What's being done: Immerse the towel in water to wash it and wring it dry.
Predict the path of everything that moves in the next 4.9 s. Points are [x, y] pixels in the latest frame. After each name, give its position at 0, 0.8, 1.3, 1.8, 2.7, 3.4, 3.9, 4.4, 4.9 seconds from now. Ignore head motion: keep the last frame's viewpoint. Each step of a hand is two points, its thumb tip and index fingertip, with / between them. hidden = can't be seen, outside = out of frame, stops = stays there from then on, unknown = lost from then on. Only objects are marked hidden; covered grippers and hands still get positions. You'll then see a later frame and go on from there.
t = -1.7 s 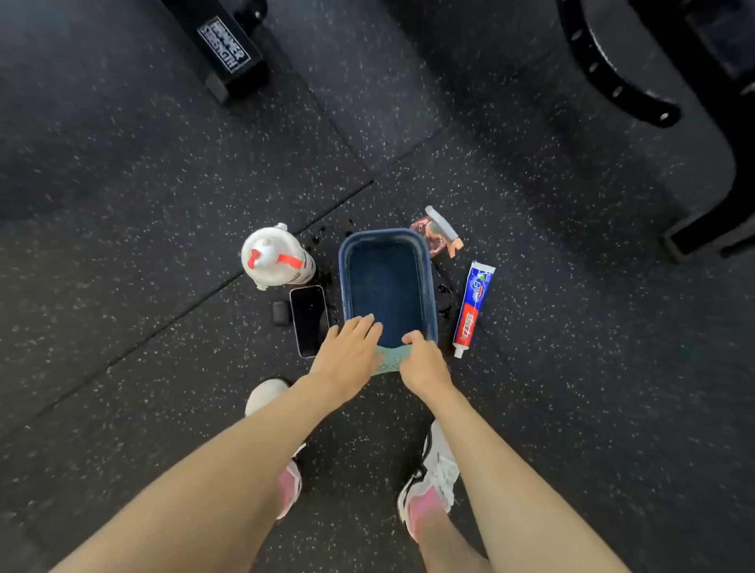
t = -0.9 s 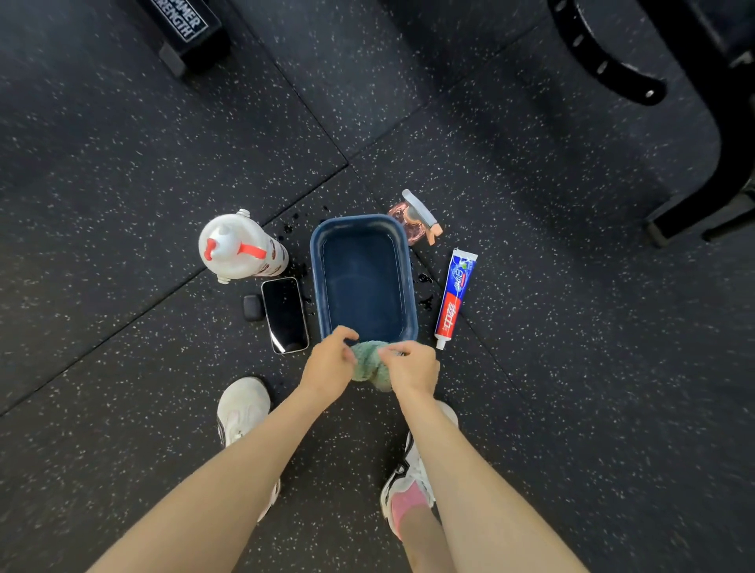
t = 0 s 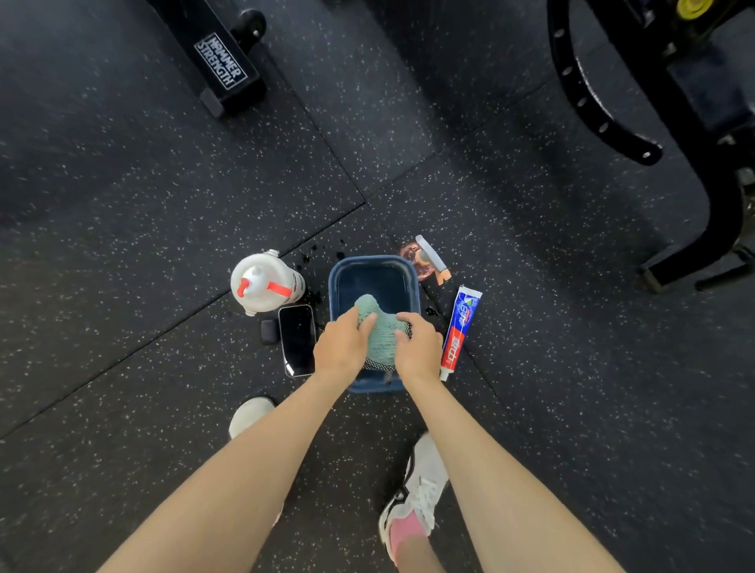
green towel: [380, 333] [383, 304] [381, 320] [379, 340] [373, 334] [382, 324] [365, 328] [395, 326] [403, 342]
left hand: [369, 311]/[361, 331] [362, 326]/[369, 297] [389, 308]/[382, 326] [376, 292]/[375, 324] [361, 324]/[372, 296] [363, 329]/[384, 295] [348, 334]/[359, 333] [338, 323]/[345, 323] [375, 336]/[391, 320]
right hand: [402, 327]/[399, 313] [388, 311]/[387, 321] [382, 312]/[374, 312] [380, 291]/[369, 315] [389, 357]/[390, 341] [390, 341]/[403, 299] [378, 335]/[389, 341] [431, 299]/[431, 317] [403, 314]/[410, 329]

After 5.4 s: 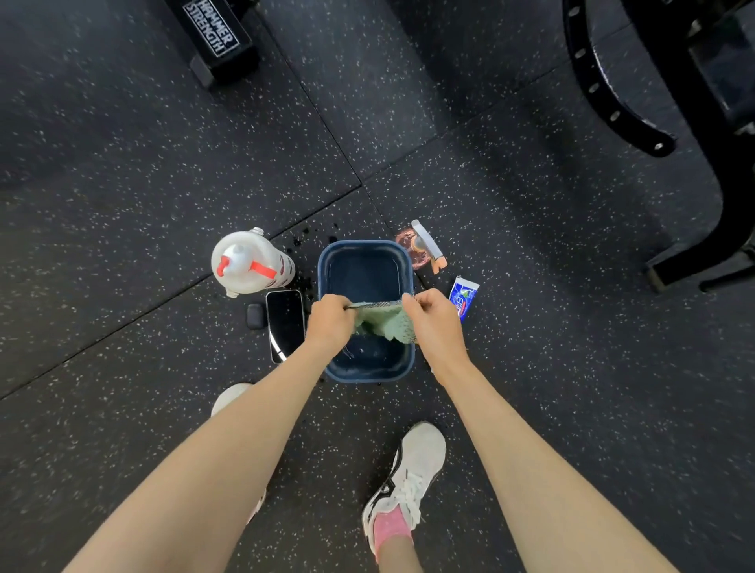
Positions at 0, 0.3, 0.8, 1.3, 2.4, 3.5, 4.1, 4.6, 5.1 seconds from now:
green towel: [383, 320] [374, 305] [361, 310] [381, 319] [396, 299] [375, 319] [366, 313] [375, 321] [374, 322]
left hand: [348, 309]/[354, 321] [368, 312]/[372, 340] [349, 310]/[356, 318] [367, 303]/[350, 296] [379, 322]/[373, 311] [371, 322]/[369, 310] [352, 297]/[358, 299] [365, 324]/[388, 289] [365, 310]/[369, 299]
right hand: [405, 294]/[409, 309] [380, 312]/[378, 304] [367, 325]/[362, 313] [400, 315]/[396, 309] [421, 304]/[426, 279] [384, 308]/[376, 299] [358, 339]/[356, 319] [362, 333]/[364, 322] [374, 325]/[378, 316]

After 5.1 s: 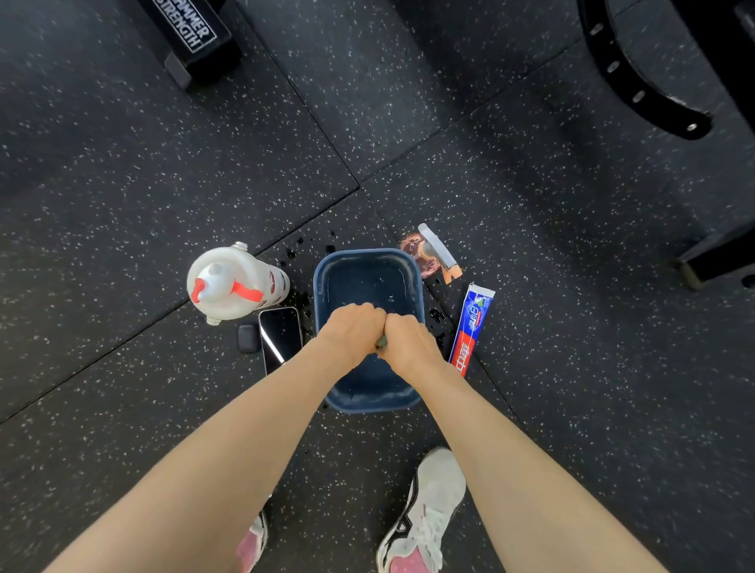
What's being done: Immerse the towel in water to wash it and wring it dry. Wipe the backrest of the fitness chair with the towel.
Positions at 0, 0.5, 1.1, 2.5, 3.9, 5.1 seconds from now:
green towel: [381, 341] [386, 337] hidden hidden [458, 369] hidden
left hand: [370, 328]/[373, 315] [370, 325]/[375, 322] [371, 340]/[372, 340] [366, 360]/[369, 331] [456, 307]/[439, 261] unknown
right hand: [381, 345]/[385, 334] [396, 333]/[395, 330] [394, 339]/[394, 338] [392, 347]/[403, 341] [469, 352]/[449, 309] unknown

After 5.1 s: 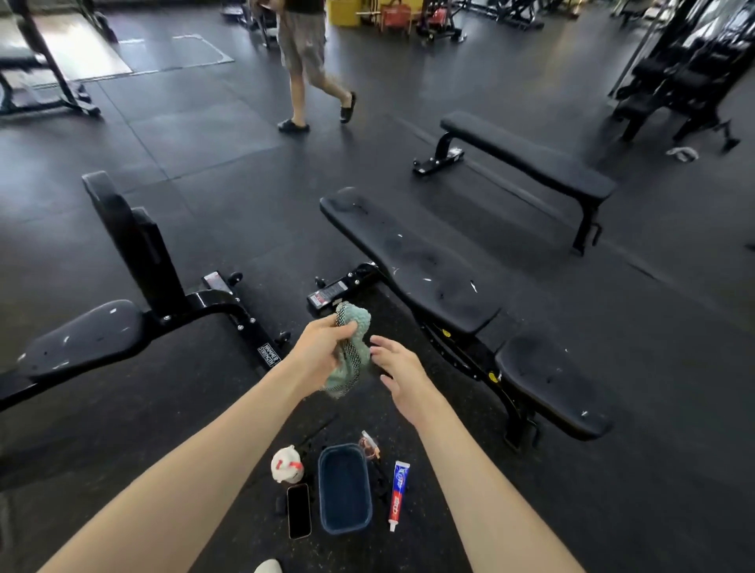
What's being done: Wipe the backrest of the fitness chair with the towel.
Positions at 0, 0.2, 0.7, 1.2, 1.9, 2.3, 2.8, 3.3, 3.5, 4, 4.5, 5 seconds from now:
green towel: [349, 347] [365, 351] [389, 374] [319, 364] [63, 389] outside outside outside outside outside [58, 187] [85, 179]
left hand: [357, 327]/[366, 320] [366, 305]/[384, 317] [375, 346]/[386, 340] [277, 318]/[318, 336] [40, 365]/[61, 365] outside outside outside outside outside [58, 181]/[64, 184] [75, 182]/[80, 185]
right hand: [372, 360]/[367, 339] [361, 344]/[362, 319] [373, 353]/[360, 346] [338, 313]/[314, 325] [82, 374]/[149, 343] [21, 332]/[24, 293] [26, 241]/outside outside outside outside [89, 203]/[116, 197] [89, 207]/[123, 190]

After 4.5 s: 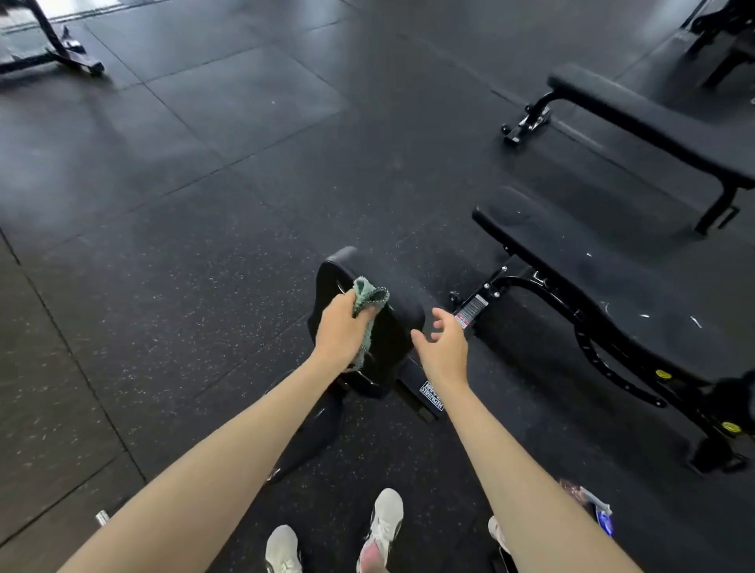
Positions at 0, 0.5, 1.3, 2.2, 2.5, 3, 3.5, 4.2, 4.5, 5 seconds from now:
green towel: [367, 310] [363, 274] [372, 287] [398, 312] [399, 318] [344, 277] [331, 277] [396, 337] [403, 344] [354, 295]
left hand: [370, 302]/[370, 302] [354, 283]/[355, 283] [357, 292]/[367, 275] [381, 319]/[393, 296] [384, 329]/[392, 306] [333, 292]/[338, 274] [327, 287]/[324, 270] [390, 349]/[390, 328] [395, 354]/[396, 334] [344, 305]/[344, 287]
right hand: [414, 329]/[433, 309] [385, 322]/[415, 287] [393, 331]/[422, 297] [397, 334]/[421, 301] [394, 338]/[425, 300] [406, 317]/[424, 299] [406, 314]/[423, 300] [424, 312]/[418, 301] [427, 314]/[421, 300] [403, 319]/[423, 300]

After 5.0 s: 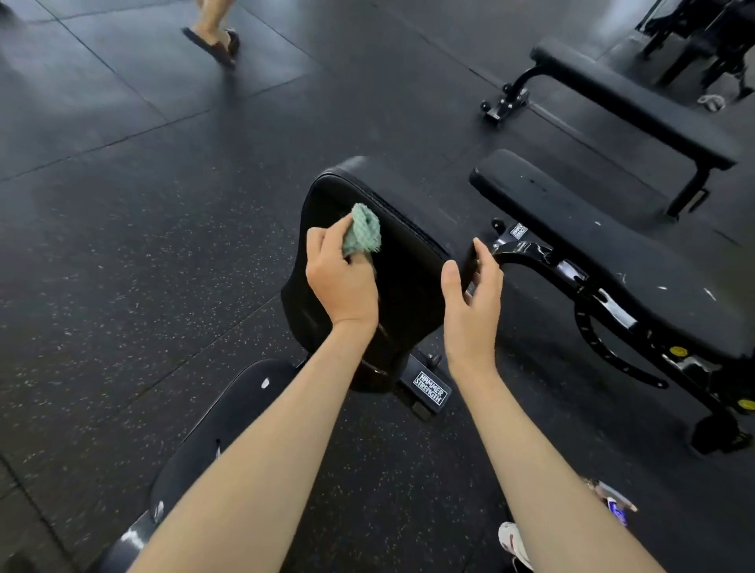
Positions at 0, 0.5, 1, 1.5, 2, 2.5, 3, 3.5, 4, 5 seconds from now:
green towel: [362, 232] [297, 210] [364, 252] [437, 308] [406, 282] [312, 229] [360, 254] [431, 328] [339, 264] [408, 311]
left hand: [347, 248]/[347, 219] [281, 232]/[285, 209] [358, 268]/[351, 235] [428, 322]/[425, 290] [392, 285]/[391, 259] [301, 241]/[305, 217] [354, 265]/[357, 253] [415, 333]/[431, 310] [326, 275]/[330, 255] [396, 324]/[403, 297]
right hand: [447, 262]/[474, 236] [450, 258]/[474, 234] [466, 281]/[450, 274] [466, 284]/[450, 293] [458, 279]/[454, 283] [462, 280]/[447, 292] [462, 289]/[448, 287] [482, 294]/[444, 286] [447, 306]/[449, 280] [423, 340]/[431, 295]

